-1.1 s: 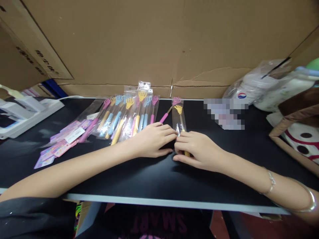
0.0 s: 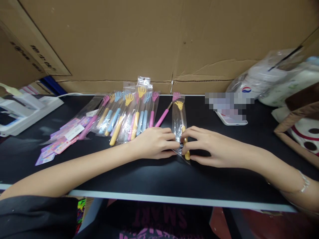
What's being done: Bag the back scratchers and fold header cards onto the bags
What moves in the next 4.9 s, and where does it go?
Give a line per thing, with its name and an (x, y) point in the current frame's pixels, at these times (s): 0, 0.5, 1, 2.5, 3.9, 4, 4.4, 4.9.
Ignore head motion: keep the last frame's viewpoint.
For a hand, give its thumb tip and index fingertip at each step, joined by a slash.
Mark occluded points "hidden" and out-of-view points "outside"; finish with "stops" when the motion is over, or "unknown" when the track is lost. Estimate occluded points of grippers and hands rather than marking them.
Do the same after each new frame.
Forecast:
left hand: (178, 151)/(173, 147) (178, 149)/(172, 147) (176, 144)/(172, 143) (175, 139)/(174, 133) (174, 140)/(175, 137) (174, 140)/(177, 138) (173, 142)/(176, 140) (175, 143)/(176, 140)
right hand: (190, 155)/(185, 158) (187, 161)/(183, 156) (182, 148)/(186, 153) (182, 137)/(181, 137) (184, 138)/(181, 139) stops

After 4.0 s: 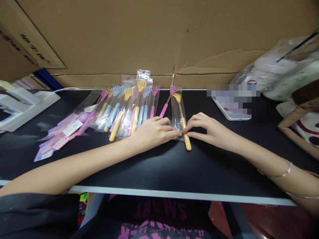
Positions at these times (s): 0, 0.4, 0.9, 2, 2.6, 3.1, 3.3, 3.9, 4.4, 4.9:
yellow back scratcher in clear bag: (182, 120) (182, 120) (182, 120) (182, 120) (189, 119) (189, 120) (187, 120) (184, 112) (179, 117) (179, 120)
left hand: (175, 136)/(178, 133) (175, 138)/(178, 135) (176, 139)/(177, 135) (176, 136)/(175, 135) (176, 136)/(174, 132) (175, 139)/(184, 140) (176, 137)/(180, 137) (178, 135)/(178, 125) (178, 150)/(182, 132) (174, 138)/(175, 134)
right hand: (186, 133)/(183, 134) (186, 134)/(182, 134) (186, 134)/(182, 134) (189, 131)/(183, 132) (183, 136)/(180, 133) (183, 137)/(179, 134) (184, 135)/(178, 127) (190, 124)/(186, 114) (184, 141)/(180, 118) (189, 134)/(179, 126)

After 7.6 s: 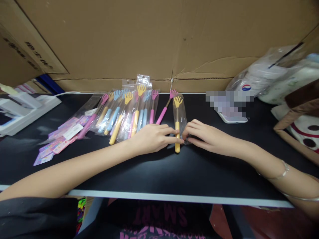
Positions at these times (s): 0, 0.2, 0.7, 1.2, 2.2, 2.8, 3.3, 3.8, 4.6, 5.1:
yellow back scratcher in clear bag: (177, 123) (177, 123) (177, 123) (177, 123) (175, 122) (174, 124) (171, 114) (135, 91) (130, 109) (129, 107)
left hand: (171, 140)/(182, 140) (171, 140)/(182, 141) (171, 141)/(182, 141) (171, 141)/(182, 141) (172, 137)/(177, 136) (171, 134)/(174, 137) (168, 124)/(170, 123) (121, 111)/(126, 111) (122, 122)/(125, 121) (154, 128)/(156, 128)
right hand: (187, 138)/(185, 142) (188, 137)/(186, 141) (187, 139)/(186, 142) (187, 141)/(186, 142) (185, 139)/(182, 138) (184, 142)/(180, 139) (195, 127)/(187, 128) (192, 129)/(187, 134) (189, 132)/(185, 134) (188, 132)/(183, 133)

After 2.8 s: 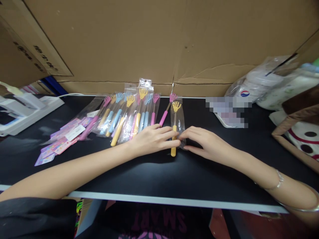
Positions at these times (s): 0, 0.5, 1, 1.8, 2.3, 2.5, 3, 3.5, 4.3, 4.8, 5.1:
yellow back scratcher in clear bag: (174, 127) (172, 118) (137, 95) (132, 111) stops
left hand: (172, 137)/(175, 140) (169, 128)/(171, 127) (124, 113)/(128, 114) (124, 124)/(127, 124) (155, 131)/(156, 131) (168, 142)/(169, 141) (166, 142)/(170, 142) stops
right hand: (184, 146)/(180, 143) (195, 131)/(188, 132) (192, 133)/(187, 137) (189, 135)/(185, 138) (188, 136)/(183, 137) stops

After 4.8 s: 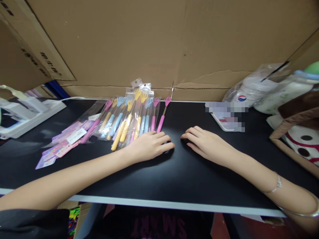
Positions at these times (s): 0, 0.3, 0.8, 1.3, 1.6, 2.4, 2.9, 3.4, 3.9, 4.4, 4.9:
clear plastic bag: (90, 113) (90, 113) (88, 115) (87, 116) (87, 115) (87, 90) (117, 52) (177, 114) (182, 135) (181, 129) (173, 119)
left hand: (166, 146)/(170, 145) (165, 147)/(170, 146) (105, 92)/(107, 92) (97, 115)/(87, 110) (97, 114)/(88, 107) (80, 87)/(89, 87) (95, 73)/(110, 73) (170, 105)/(176, 105) (171, 127)/(188, 128) (171, 121)/(178, 122) (165, 110)/(165, 112)
right hand: (188, 142)/(183, 140) (187, 142)/(183, 140) (188, 142)/(183, 140) (188, 141)/(183, 140) (188, 141)/(183, 139) (191, 138)/(183, 139) (190, 140)/(182, 140) (184, 141)/(177, 136) (187, 132)/(184, 129) (187, 133)/(184, 124) (187, 140)/(182, 123)

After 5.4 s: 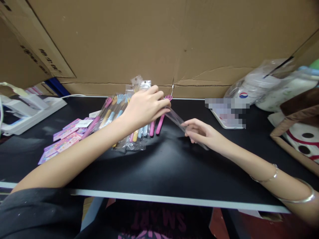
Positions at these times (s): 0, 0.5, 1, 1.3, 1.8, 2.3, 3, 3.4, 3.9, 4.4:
clear plastic bag: (174, 118) (177, 120) (177, 122) (179, 125) (179, 124) (177, 122) (159, 120) (158, 120) (160, 121) (158, 125)
pink back scratcher: (162, 117) (162, 117) (162, 117) (162, 117) (162, 117) (162, 117) (162, 117) (162, 113) (179, 118) (191, 120)
left hand: (169, 109)/(165, 106) (173, 127)/(184, 106) (173, 129)/(179, 114) (176, 133)/(180, 116) (175, 132)/(175, 118) (174, 124)/(174, 116) (157, 123)/(157, 115) (158, 124)/(158, 116) (158, 124)/(159, 117) (158, 127)/(159, 121)
right hand: (185, 133)/(182, 127) (189, 127)/(187, 131) (191, 124)/(188, 132) (188, 127)/(193, 136) (188, 127)/(194, 133) (189, 125)/(190, 131) (181, 131)/(178, 131) (164, 131)/(158, 123) (180, 124)/(179, 126) (194, 125)/(194, 120)

